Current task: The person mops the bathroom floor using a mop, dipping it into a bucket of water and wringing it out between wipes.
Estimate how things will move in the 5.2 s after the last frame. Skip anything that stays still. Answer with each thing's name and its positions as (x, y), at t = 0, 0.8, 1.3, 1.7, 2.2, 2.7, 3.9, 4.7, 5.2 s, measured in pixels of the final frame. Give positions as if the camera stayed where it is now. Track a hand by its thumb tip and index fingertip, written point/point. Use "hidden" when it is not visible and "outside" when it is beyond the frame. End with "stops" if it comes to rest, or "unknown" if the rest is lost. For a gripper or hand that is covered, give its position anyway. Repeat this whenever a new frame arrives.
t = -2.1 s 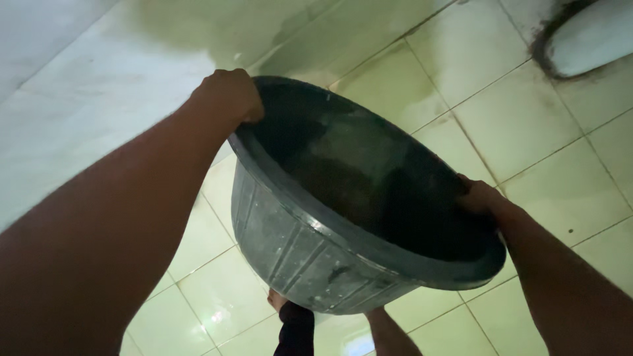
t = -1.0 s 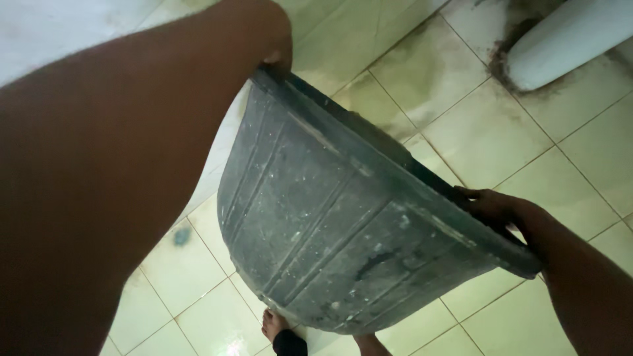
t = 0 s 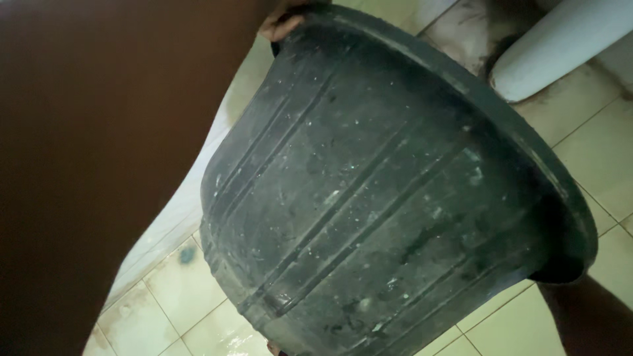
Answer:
black plastic basin: (386, 203) (310, 216) (330, 141) (334, 128) (298, 165) (213, 180) outside stops
left hand: (294, 57)/(285, 41) (242, 71)/(234, 58) (243, 117)/(235, 84) (242, 137)/(231, 108) (222, 220)/(191, 212) (197, 258)/(160, 256) (107, 269)/(37, 286) unknown
right hand: (487, 237)/(467, 217) (414, 228)/(405, 214) (414, 163)/(430, 137) (415, 146)/(430, 148) (372, 163)/(382, 154) (282, 167)/(286, 163) (111, 147)/(83, 123) outside unknown

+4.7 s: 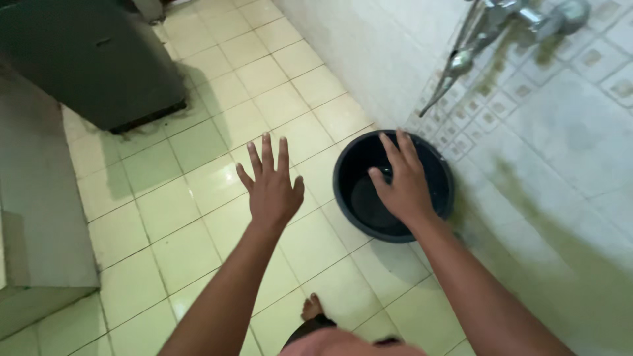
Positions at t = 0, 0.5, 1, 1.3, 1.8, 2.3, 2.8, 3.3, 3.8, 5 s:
left hand: (301, 180)/(283, 139) (253, 123)/(236, 86) (252, 75)/(235, 42) (249, 37)/(233, 4) outside outside outside outside outside outside
right hand: (373, 171)/(385, 135) (312, 107)/(315, 73) (301, 56)/(301, 26) (289, 23)/outside outside outside outside outside outside outside

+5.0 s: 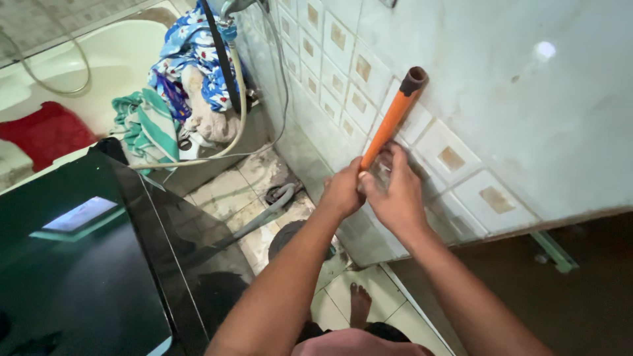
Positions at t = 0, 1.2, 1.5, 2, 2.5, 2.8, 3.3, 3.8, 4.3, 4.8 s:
mop with orange handle: (362, 168) (320, 215) (286, 185) (217, 298) outside outside outside outside outside outside
left hand: (362, 185)/(359, 158) (346, 231)/(337, 224) (341, 238)/(322, 234) outside outside outside unknown
right hand: (364, 177)/(387, 143) (311, 216)/(339, 232) (308, 253)/(364, 276) unknown

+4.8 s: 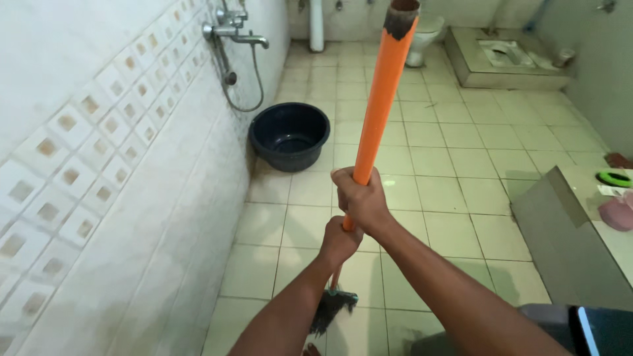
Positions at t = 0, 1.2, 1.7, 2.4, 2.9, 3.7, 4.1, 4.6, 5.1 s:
mop with orange handle: (349, 223) (341, 135) (340, 107) (317, 106) (304, 115) (301, 113) (297, 115) (287, 117) (263, 107)
left hand: (362, 226)/(355, 236) (346, 145)/(344, 158) (347, 115)/(346, 129) (327, 116)/(325, 128) (314, 125)/(313, 133) (314, 126)/(311, 127) (310, 129)/(308, 132) (301, 125)/(299, 128) (284, 115)/(283, 117)
right hand: (334, 175)/(348, 199) (330, 77)/(345, 95) (332, 49)/(344, 67) (298, 50)/(313, 62) (287, 72)/(297, 84) (277, 77)/(291, 87) (276, 86)/(285, 96) (266, 80)/(280, 91) (237, 74)/(247, 82)

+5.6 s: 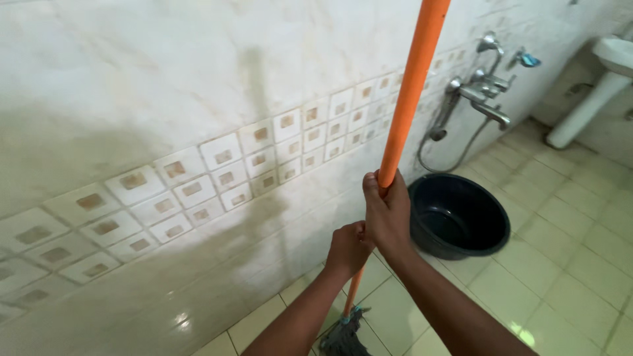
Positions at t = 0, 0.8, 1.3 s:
mop with orange handle: (374, 222) (355, 162) (340, 168)
left hand: (375, 232)/(373, 239) (353, 174)/(349, 171) (345, 175)/(337, 170)
right hand: (370, 174)/(374, 179) (350, 148)/(355, 148) (334, 166)/(337, 165)

